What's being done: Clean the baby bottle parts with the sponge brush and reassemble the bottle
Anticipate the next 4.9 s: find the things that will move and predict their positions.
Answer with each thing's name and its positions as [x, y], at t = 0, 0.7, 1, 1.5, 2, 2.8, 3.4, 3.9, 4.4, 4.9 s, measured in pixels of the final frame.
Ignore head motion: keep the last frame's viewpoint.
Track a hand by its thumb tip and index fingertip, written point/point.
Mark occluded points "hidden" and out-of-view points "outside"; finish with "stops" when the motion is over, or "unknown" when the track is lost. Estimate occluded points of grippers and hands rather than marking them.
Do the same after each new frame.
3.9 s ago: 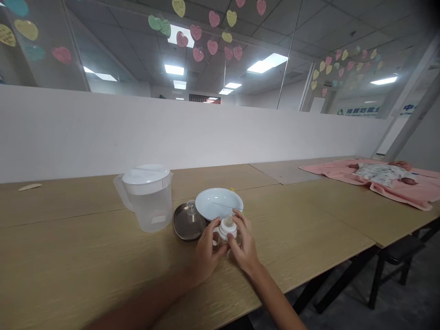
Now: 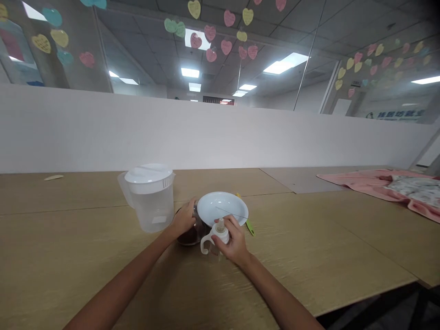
clear baby bottle with white handles: [217, 244] [220, 243] [222, 242] [221, 245] [221, 244] [222, 242] [227, 245] [229, 246] stops
white screw collar ring: [220, 231] [221, 229] [222, 228] [222, 229] [221, 229] [223, 231] [228, 234] [230, 236] stops
silicone nipple with straw: [221, 224] hidden hidden hidden hidden [224, 225] hidden hidden [231, 229] [233, 227]
clear dome bottle cap: [195, 210] [223, 223] [224, 221] [224, 224] [223, 223] [224, 222] [229, 223] [232, 223] [240, 218] [254, 213]
left hand: [196, 213]/[199, 198] [228, 229]/[233, 215] [226, 232]/[228, 214] [226, 232]/[225, 214] [226, 231]/[226, 215] [223, 243]/[221, 215] [232, 253]/[228, 226] [233, 252]/[231, 227] stops
right hand: [213, 237]/[214, 224] [214, 237]/[228, 208] [216, 235]/[224, 210] [215, 233]/[224, 211] [216, 232]/[224, 211] [217, 231]/[225, 212] [227, 228]/[230, 214] [231, 228]/[232, 212] [236, 226]/[245, 209] [244, 217]/[258, 204]

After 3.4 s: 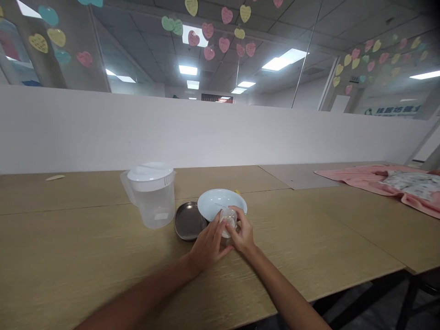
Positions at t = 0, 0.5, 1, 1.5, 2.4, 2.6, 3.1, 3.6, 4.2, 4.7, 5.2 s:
white screw collar ring: [227, 228] [229, 230] [229, 231] [231, 230] [231, 229] [231, 230] [230, 229] [228, 229] [228, 228] [225, 224] [228, 216]
silicone nipple with straw: hidden hidden [230, 223] [232, 222] hidden hidden hidden hidden [230, 221] [223, 216] [228, 213]
clear dome bottle cap: [228, 218] [230, 218] [238, 213] [251, 208] [232, 211] [232, 211] [228, 211] [216, 209] stops
left hand: [231, 246]/[227, 221] [232, 245]/[230, 222] [233, 244]/[229, 219] [234, 245]/[231, 219] [232, 244]/[233, 222] [232, 244]/[233, 222] [231, 243]/[233, 223] [232, 244]/[228, 217] [234, 246]/[217, 210] stops
right hand: [226, 223]/[229, 210] [230, 222]/[231, 207] [234, 221]/[243, 204] [242, 212]/[255, 199] [239, 216]/[229, 205] [238, 216]/[229, 207] [237, 215]/[228, 214] [233, 221]/[228, 218] [231, 228]/[227, 212] [231, 227]/[226, 213] [225, 224]/[232, 210]

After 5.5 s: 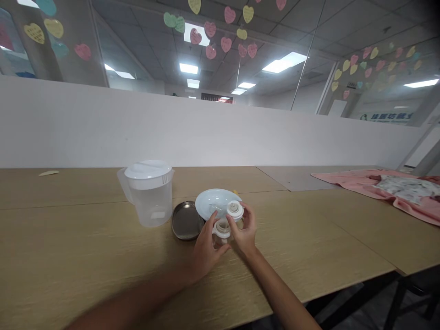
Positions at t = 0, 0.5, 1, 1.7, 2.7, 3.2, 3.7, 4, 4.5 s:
white screw collar ring: [235, 211] [247, 200] [250, 199] [252, 203] [244, 207] [240, 207] [236, 209] stops
silicone nipple with straw: [234, 208] [249, 196] [255, 199] [254, 203] [246, 206] [242, 208] hidden hidden hidden
right hand: [229, 217]/[240, 205] [243, 203]/[251, 198] [248, 202]/[248, 203] [246, 204]/[257, 204] [237, 207]/[245, 202] [234, 209]/[242, 209] [230, 211]/[236, 196] [230, 211]/[239, 199] [231, 211]/[233, 210]

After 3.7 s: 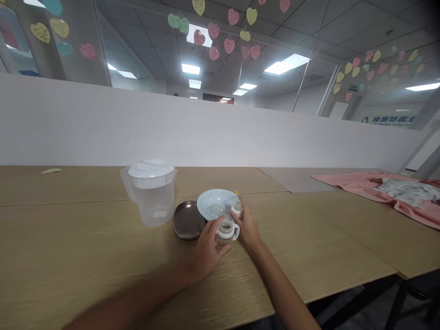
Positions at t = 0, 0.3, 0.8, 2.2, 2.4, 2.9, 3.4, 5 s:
clear pitcher with white lid: [153, 192] [153, 192] [153, 192] [153, 192] [153, 192] [153, 192] [153, 192] [162, 191]
left hand: [227, 246]/[225, 218] [226, 246]/[224, 218] [226, 246]/[225, 219] [227, 248]/[227, 221] [226, 248]/[226, 221] [226, 247]/[226, 219] [226, 246]/[226, 219] [170, 181]/[145, 158]
right hand: [231, 212]/[238, 197] [232, 212]/[240, 200] [233, 212]/[235, 210] [240, 219]/[232, 222] [241, 220]/[234, 222] [249, 217]/[245, 216] [247, 216]/[241, 214] [242, 216]/[235, 213]

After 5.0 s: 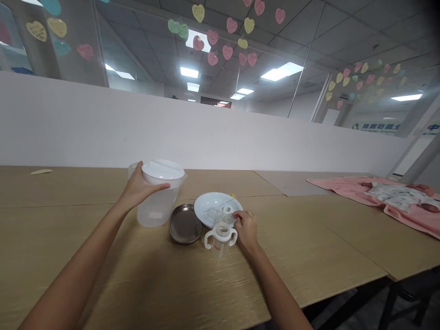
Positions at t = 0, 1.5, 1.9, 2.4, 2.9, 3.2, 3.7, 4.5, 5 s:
clear pitcher with white lid: [159, 193] [165, 185] [165, 189] [186, 198] [186, 201] [185, 198] [170, 195] [150, 192] [153, 191]
left hand: [167, 184]/[142, 160] [184, 199]/[173, 160] [175, 190]/[159, 154] [203, 224]/[201, 171] [202, 228]/[202, 176] [201, 221]/[198, 172] unknown
right hand: [240, 219]/[232, 216] [240, 219]/[232, 217] [240, 219]/[232, 216] [240, 219]/[232, 217] [239, 219]/[231, 217] [240, 218]/[232, 217] [239, 219]/[232, 217] [243, 219]/[245, 217] [241, 222]/[241, 224]

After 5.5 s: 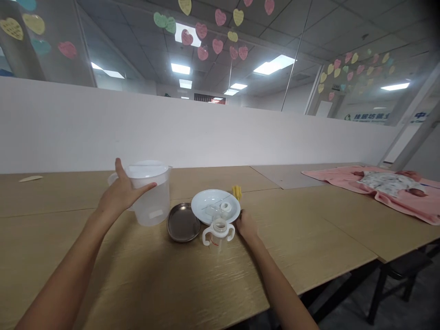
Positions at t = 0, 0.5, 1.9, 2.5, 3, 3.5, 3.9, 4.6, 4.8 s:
silicone nipple with straw: hidden hidden hidden hidden [217, 190] [218, 186] [224, 183] [215, 178] [214, 180]
yellow sponge brush with green handle: [239, 202] [252, 196] [249, 193] [252, 191] [237, 192] [234, 193] [227, 198] [233, 193] [237, 190]
left hand: [158, 182]/[116, 159] [221, 202]/[216, 198] [210, 209]/[213, 212] [211, 212]/[212, 214] [221, 186]/[220, 182] [220, 182]/[218, 177] [222, 179]/[223, 179] [219, 175]/[218, 185] [218, 177]/[218, 185]
right hand: [239, 216]/[238, 216] [247, 209]/[244, 210] [246, 206]/[243, 207] [249, 206]/[246, 207] [244, 211]/[240, 209] [242, 211]/[238, 210] [239, 212]/[236, 211] [242, 208]/[239, 210] [247, 205]/[241, 208]

